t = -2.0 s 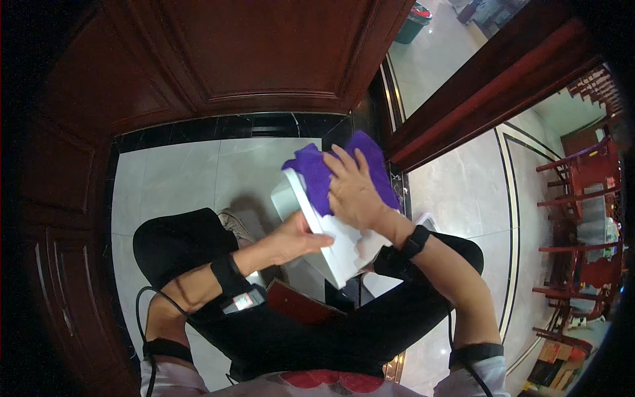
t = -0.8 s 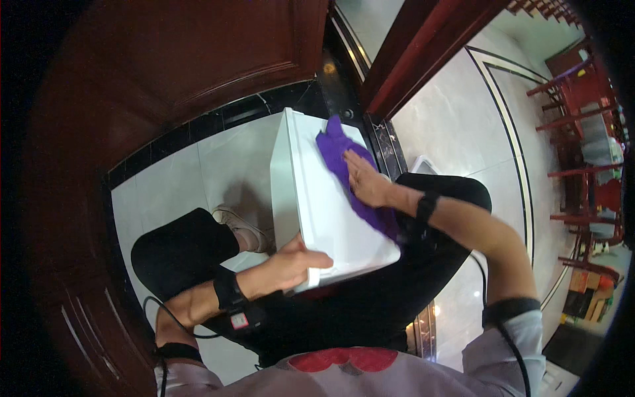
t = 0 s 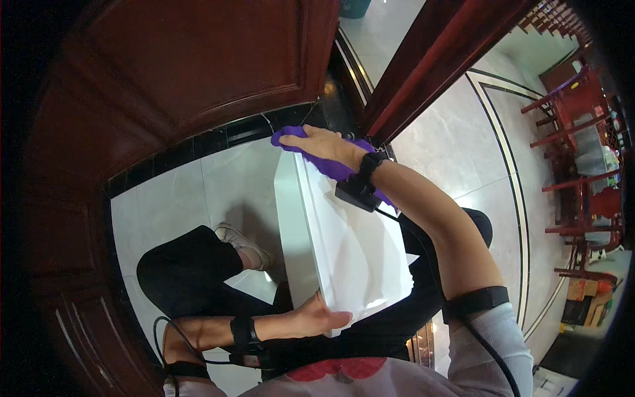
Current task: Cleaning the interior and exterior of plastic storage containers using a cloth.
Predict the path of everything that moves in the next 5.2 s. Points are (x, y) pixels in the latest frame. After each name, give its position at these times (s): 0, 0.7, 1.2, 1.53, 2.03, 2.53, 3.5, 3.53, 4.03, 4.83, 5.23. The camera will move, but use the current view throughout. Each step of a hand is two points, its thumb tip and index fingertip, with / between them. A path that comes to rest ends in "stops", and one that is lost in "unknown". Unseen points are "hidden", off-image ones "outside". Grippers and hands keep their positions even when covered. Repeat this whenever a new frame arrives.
white plastic storage container: (342, 238) (348, 241) (346, 219) (348, 218) (357, 190) (341, 166) (332, 179) (332, 179) (333, 184) (323, 197) (337, 213)
purple cleaning cloth: (327, 162) (356, 145) (357, 268) (355, 269) (431, 106) (386, 170) (368, 175) (368, 175) (345, 146) (317, 155) (341, 167)
left hand: (353, 315)/(355, 282) (348, 235)/(362, 211) (270, 166)/(334, 173) (323, 176)/(349, 177) (341, 262)/(353, 218) (310, 228)/(313, 217) (303, 166)/(301, 158) (302, 166)/(301, 159) (292, 166)/(295, 168) (303, 186)/(297, 181) (319, 206)/(320, 192)
right hand: (304, 149)/(291, 136) (311, 163)/(332, 106) (346, 341)/(329, 305) (361, 292)/(349, 260) (438, 96)/(425, 94) (393, 189)/(405, 167) (376, 194)/(384, 171) (373, 196)/(379, 172) (336, 151)/(340, 123) (297, 140)/(299, 139) (318, 163)/(320, 151)

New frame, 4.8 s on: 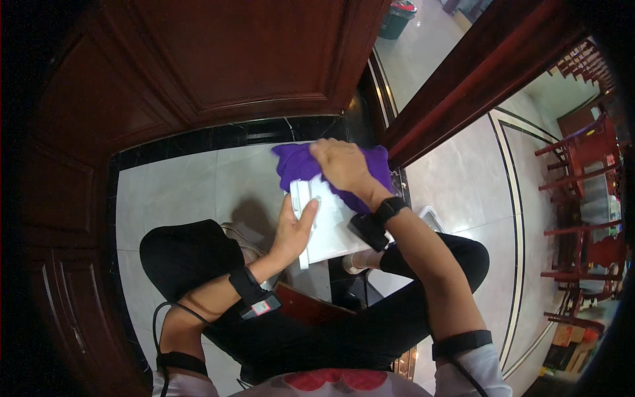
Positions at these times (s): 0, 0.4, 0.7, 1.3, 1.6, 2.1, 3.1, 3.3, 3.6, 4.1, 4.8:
white plastic storage container: (332, 213) (342, 231) (353, 256) (354, 262) (340, 269) (349, 267) (342, 259) (331, 252) (283, 221) (248, 228) (240, 246)
purple cleaning cloth: (332, 171) (354, 187) (381, 236) (361, 255) (366, 179) (383, 166) (433, 217) (424, 163) (370, 213) (320, 213) (413, 215)
left hand: (314, 200)/(308, 193) (327, 221)/(330, 208) (316, 274)/(328, 256) (288, 350)/(304, 335) (276, 370)/(286, 358) (242, 336)/(299, 303) (264, 319)/(264, 279) (269, 308)/(265, 272) (240, 278)/(238, 249) (200, 289)/(213, 263) (182, 296)/(200, 283)
right hand: (315, 153)/(317, 152) (332, 180)/(336, 168) (385, 235)/(373, 216) (350, 287)/(341, 256) (368, 186)/(359, 175) (379, 154)/(368, 159) (428, 177)/(403, 179) (425, 181)/(403, 172) (357, 243)/(341, 236) (321, 279)/(312, 263) (418, 204)/(406, 194)

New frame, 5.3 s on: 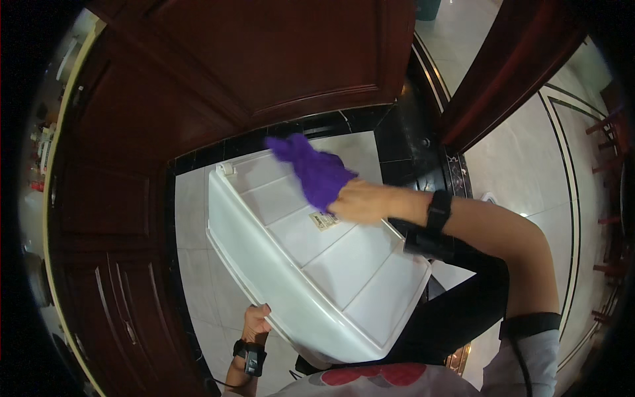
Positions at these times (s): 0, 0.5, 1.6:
white plastic storage container: (316, 258) (317, 254) (318, 243)
purple cleaning cloth: (316, 171) (276, 163) (344, 274)
right hand: (331, 213)/(328, 207) (263, 187)/(272, 191) (341, 308)/(332, 285)

